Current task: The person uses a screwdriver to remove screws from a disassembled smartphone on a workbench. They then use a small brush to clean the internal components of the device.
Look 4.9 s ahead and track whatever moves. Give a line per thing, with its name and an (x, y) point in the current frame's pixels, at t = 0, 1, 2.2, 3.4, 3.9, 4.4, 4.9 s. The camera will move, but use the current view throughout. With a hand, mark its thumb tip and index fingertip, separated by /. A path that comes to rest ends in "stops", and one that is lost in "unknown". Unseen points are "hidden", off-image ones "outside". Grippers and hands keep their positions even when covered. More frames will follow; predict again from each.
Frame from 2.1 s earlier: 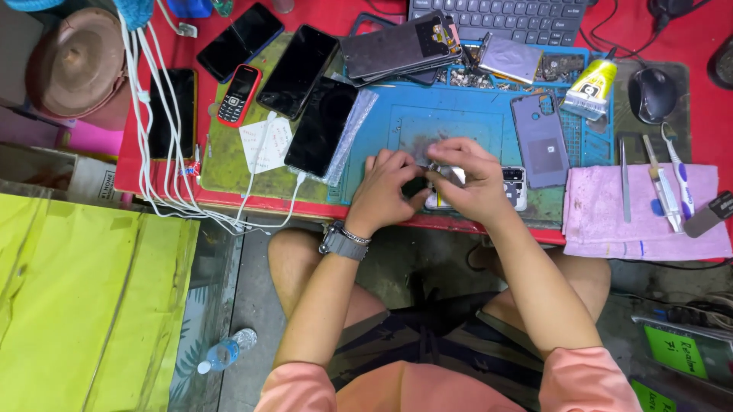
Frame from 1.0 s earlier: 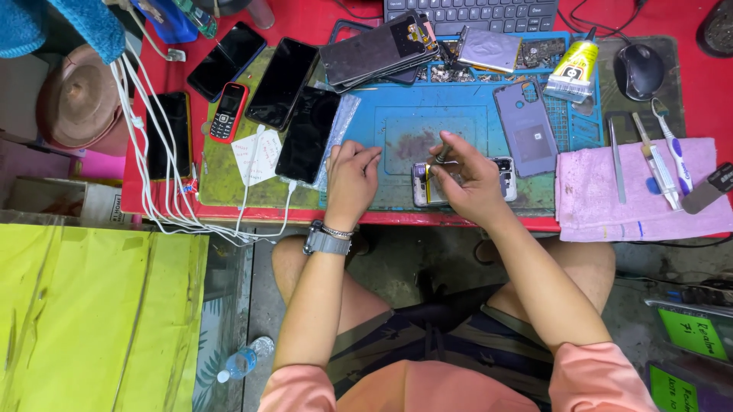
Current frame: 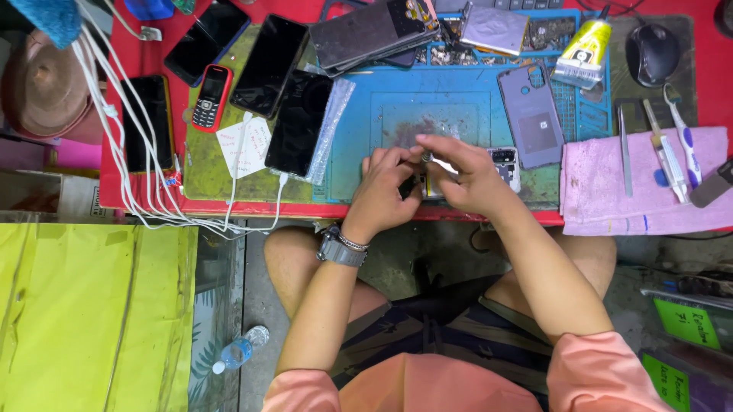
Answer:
small silver precision screwdriver: (424, 158) (426, 163) (457, 144) (411, 179) (412, 174) (430, 158) (464, 135)
left hand: (421, 193)/(415, 186) (420, 193)/(420, 179) (368, 148)/(375, 143) (414, 193)/(411, 185) (415, 193)/(410, 183) (414, 185)/(416, 180) (373, 147)/(379, 139)
right hand: (424, 168)/(416, 145) (426, 166)/(420, 152) (445, 160)/(479, 114) (412, 184)/(404, 170) (412, 173)/(398, 161) (433, 166)/(444, 131) (461, 144)/(487, 104)

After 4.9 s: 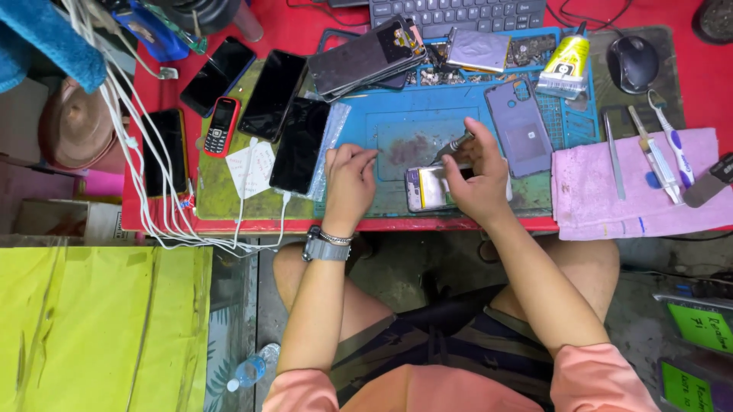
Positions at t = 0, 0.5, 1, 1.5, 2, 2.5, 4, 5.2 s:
small silver precision screwdriver: (454, 147) (431, 171) (409, 193) (410, 196) (413, 188) (435, 181) (418, 193) (417, 198)
left hand: (370, 161)/(376, 154) (399, 204)/(414, 197) (412, 218)/(408, 206) (416, 219)/(409, 205) (417, 216)/(412, 204) (374, 169)/(380, 163) (421, 218)/(415, 208) (422, 218)/(417, 208)
right hand: (452, 155)/(473, 116) (428, 186)/(438, 144) (406, 197)/(397, 183) (410, 195)/(399, 184) (415, 195)/(410, 175) (432, 193)/(436, 162) (414, 201)/(413, 179) (423, 201)/(411, 188)

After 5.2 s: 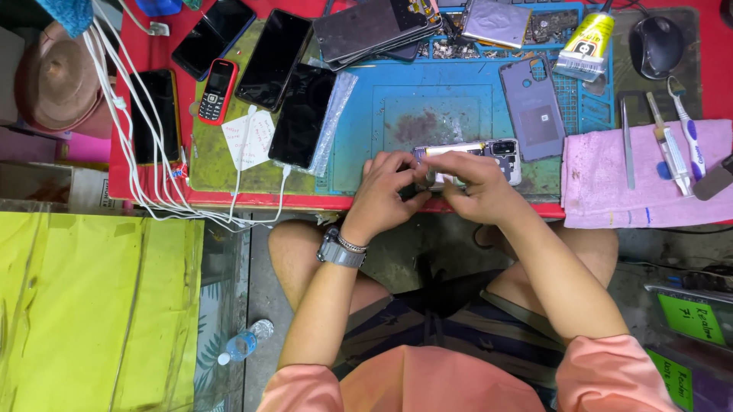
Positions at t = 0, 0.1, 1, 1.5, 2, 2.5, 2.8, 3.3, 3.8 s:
opened smartphone with exposed battery: (467, 166) (467, 167) (469, 165) (467, 166) (465, 166) (464, 165) (464, 165) (478, 166) (483, 169)
small silver precision screwdriver: (426, 177) (424, 180) (431, 179) (435, 186) (540, 142) (642, 143) (643, 140) (650, 152) (650, 152)
left hand: (428, 200)/(423, 189) (427, 201)/(422, 188) (426, 197)/(424, 189) (421, 199)/(421, 191) (427, 193)/(423, 192) (371, 135)/(380, 126) (436, 165)/(425, 151) (476, 204)/(455, 159) (483, 204)/(487, 153)
right hand: (431, 182)/(420, 166) (425, 188)/(419, 167) (431, 184)/(423, 175) (424, 186)/(422, 174) (529, 149)/(579, 118) (633, 144)/(657, 118) (638, 142)/(658, 123) (537, 196)/(554, 177) (462, 178)/(472, 146)

